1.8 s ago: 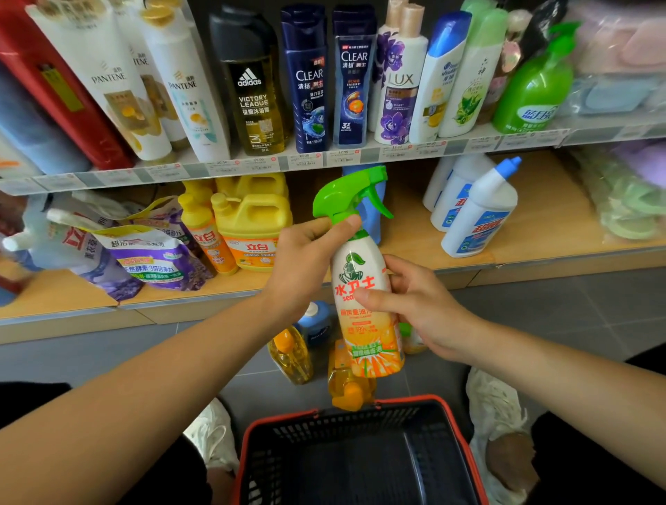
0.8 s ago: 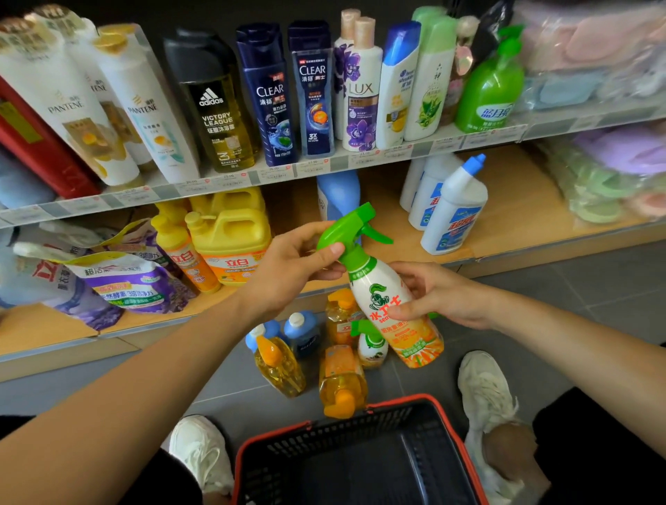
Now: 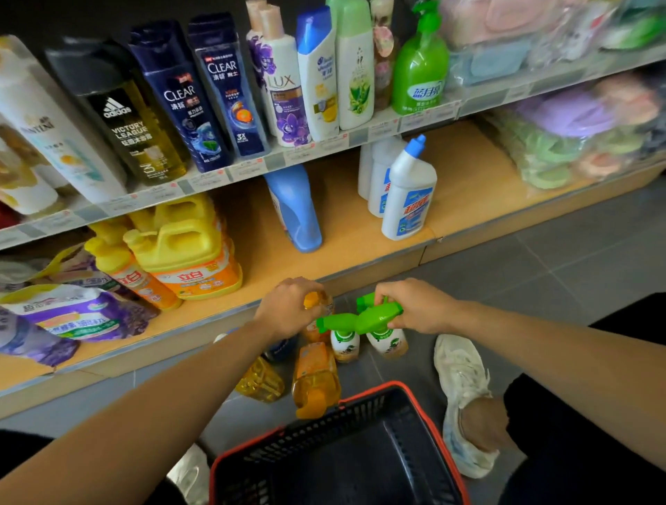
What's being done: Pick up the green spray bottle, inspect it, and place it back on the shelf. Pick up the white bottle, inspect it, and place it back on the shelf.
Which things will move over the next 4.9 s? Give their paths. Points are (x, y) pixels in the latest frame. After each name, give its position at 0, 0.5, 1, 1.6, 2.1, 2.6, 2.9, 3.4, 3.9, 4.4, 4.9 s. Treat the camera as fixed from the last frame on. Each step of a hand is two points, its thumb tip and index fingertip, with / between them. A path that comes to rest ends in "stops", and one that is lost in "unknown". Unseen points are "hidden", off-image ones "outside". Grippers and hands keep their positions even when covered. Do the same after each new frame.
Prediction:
spray bottle with green trigger: (383, 328) (361, 335) (351, 356) stops
white bottle with blue cap: (409, 194) (409, 194) (409, 194) (385, 212) (350, 247) (306, 305) (301, 289) (293, 296) (290, 312) (285, 313) (287, 278)
left hand: (325, 305)/(324, 284) (352, 325)/(334, 296) (351, 319)/(329, 291) (352, 327)/(333, 293) (301, 208)/(301, 186) (254, 207)/(289, 197) (264, 240)/(270, 205) (254, 218)/(255, 226) (255, 220)/(250, 222) (218, 214)/(256, 207) (268, 287)/(267, 244)
right hand: (386, 325)/(377, 305) (400, 342)/(395, 323) (412, 209)/(437, 179) (389, 223)/(395, 191) (348, 246)/(337, 205) (327, 289)/(297, 257) (309, 295)/(290, 251) (282, 302)/(275, 255) (288, 302)/(273, 262) (299, 305)/(277, 261) (292, 262)/(283, 221)

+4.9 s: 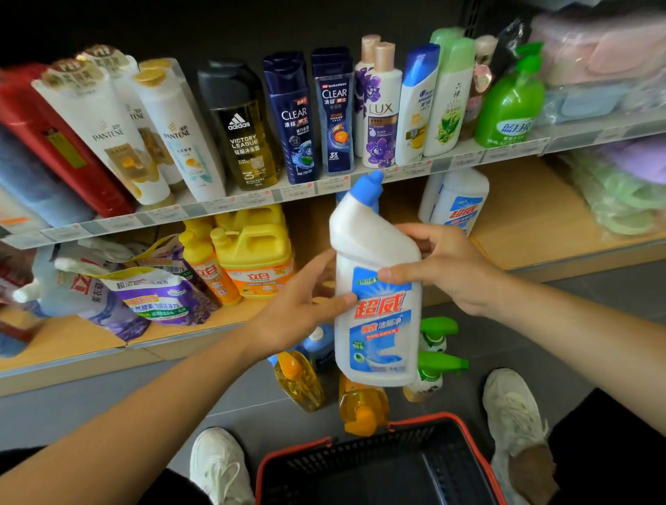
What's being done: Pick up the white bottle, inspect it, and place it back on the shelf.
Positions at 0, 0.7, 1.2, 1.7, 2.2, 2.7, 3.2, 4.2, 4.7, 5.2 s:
white bottle with blue cap: (378, 292) (360, 253) (374, 290) (383, 292) (366, 288) (377, 270) (384, 267) (485, 252) (510, 257) (463, 290)
left hand: (354, 298)/(354, 257) (332, 281)/(309, 254) (377, 305)/(359, 252) (363, 286)/(379, 254) (356, 258)/(354, 248) (321, 253)/(332, 225) (333, 262)/(336, 236) (439, 341)/(416, 315) (498, 257)/(481, 243) (466, 275)/(456, 266)
right hand: (388, 278)/(378, 238) (415, 225)/(432, 244) (379, 324)/(364, 272) (374, 316)/(374, 270) (373, 319)/(368, 264) (380, 296)/(385, 242) (382, 289)/(387, 246) (485, 242)/(486, 235) (521, 246)/(507, 269) (509, 260)/(514, 249)

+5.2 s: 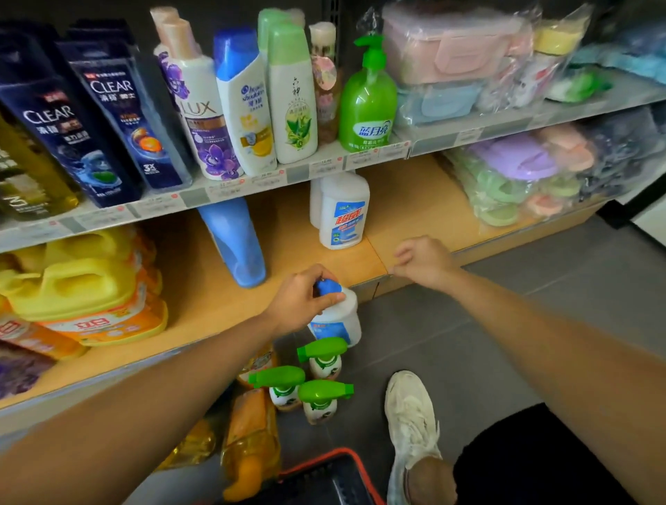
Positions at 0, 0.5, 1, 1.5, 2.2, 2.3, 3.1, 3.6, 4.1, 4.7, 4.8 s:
white bottle with blue cap: (335, 315) (322, 317) (299, 340) stops
white bottle with blue cap: (343, 210) (342, 209) (338, 229) (292, 273) (163, 390) (153, 382) (144, 397) (153, 383) (185, 329) (192, 313) (182, 333)
left hand: (342, 294)/(334, 284) (327, 309)/(321, 297) (288, 299)/(293, 297) (234, 244)/(228, 199) (105, 288)/(118, 247) (97, 286)/(98, 239) (86, 265)/(117, 285) (85, 277)/(108, 216) (192, 411)/(202, 355) (147, 360)/(123, 310) (146, 353)/(116, 310)
right hand: (387, 271)/(394, 258) (342, 227)/(360, 192) (338, 245)/(344, 210) (302, 287)/(268, 216) (206, 376)/(166, 310) (185, 379)/(152, 303) (184, 384)/(155, 301) (187, 365)/(174, 290) (218, 311)/(232, 251) (266, 297)/(273, 308) (263, 310)/(282, 325)

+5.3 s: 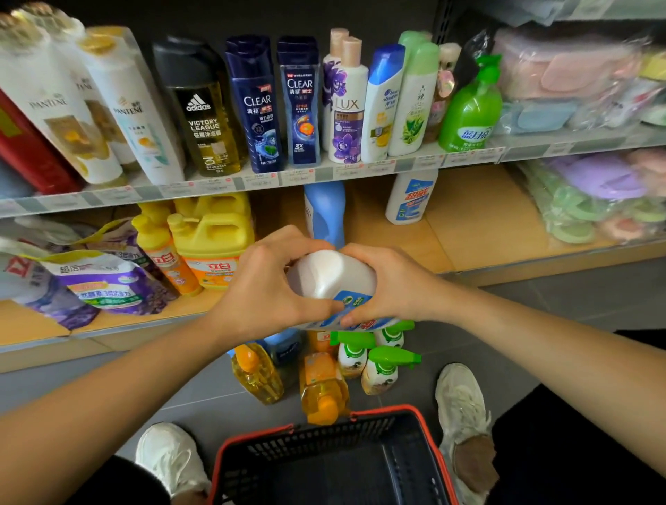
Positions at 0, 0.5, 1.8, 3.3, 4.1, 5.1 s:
white bottle with blue cap: (338, 288) (336, 278) (348, 266) (367, 249) (405, 270) (428, 333)
left hand: (345, 305)/(333, 251) (333, 279)/(344, 254) (315, 248)/(317, 239) (343, 313)/(348, 302) (359, 313)/(360, 272) (448, 323)/(448, 306)
right hand: (338, 321)/(332, 269) (334, 311)/(332, 254) (343, 285)/(349, 230) (369, 238)/(385, 209) (454, 252)/(457, 254) (470, 319)/(467, 301)

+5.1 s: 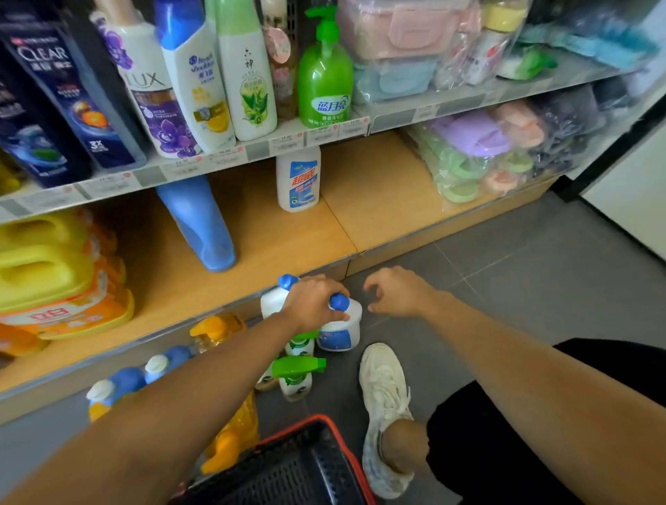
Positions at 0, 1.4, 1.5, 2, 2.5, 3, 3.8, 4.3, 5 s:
white bottle with blue cap: (299, 179) (293, 179) (293, 180) (299, 197) (300, 241) (215, 317) (95, 408) (84, 395) (57, 409)
left hand: (348, 315)/(347, 296) (304, 286)/(296, 275) (304, 286)/(296, 275) (305, 288)/(298, 271) (252, 269)/(246, 257) (117, 267)/(122, 242) outside/(10, 274) outside/(2, 294) outside
right hand: (367, 307)/(364, 288) (299, 205)/(314, 187) (296, 204)/(312, 184) (294, 215)/(312, 197) (314, 263)/(321, 228) (250, 330)/(230, 247) (179, 384)/(159, 314) (143, 392)/(134, 312) (164, 384)/(131, 317)

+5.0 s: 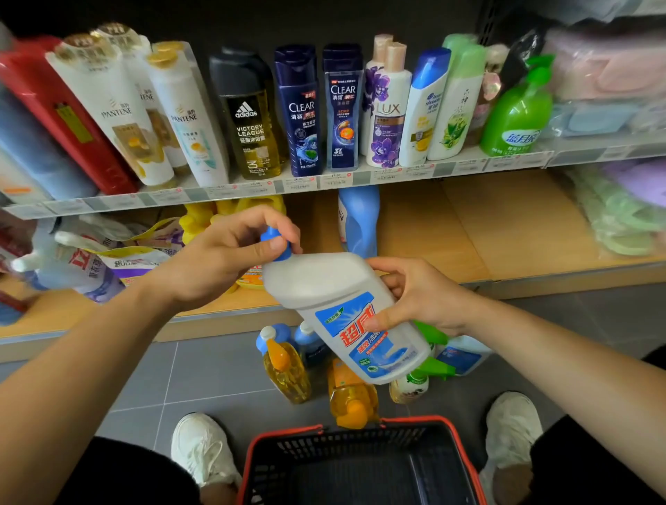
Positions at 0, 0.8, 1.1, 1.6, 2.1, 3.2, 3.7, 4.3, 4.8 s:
white bottle with blue cap: (349, 310) (368, 265) (369, 258) (361, 257) (381, 255) (360, 299) (377, 288) (384, 268) (388, 260)
left hand: (287, 241)/(297, 240) (357, 321)/(351, 290) (352, 297)/(351, 289) (345, 306)/(335, 269) (356, 303)/(328, 238) (360, 281)/(357, 253) (361, 288)/(379, 255) (341, 265)/(353, 234) (349, 310)/(352, 262)
right hand: (368, 328)/(351, 273) (382, 275)/(382, 249) (396, 256)/(390, 242) (390, 275)/(384, 264) (393, 270)/(378, 268) (357, 332)/(359, 271) (355, 312)/(369, 258) (371, 289)/(387, 243) (385, 264)/(401, 231)

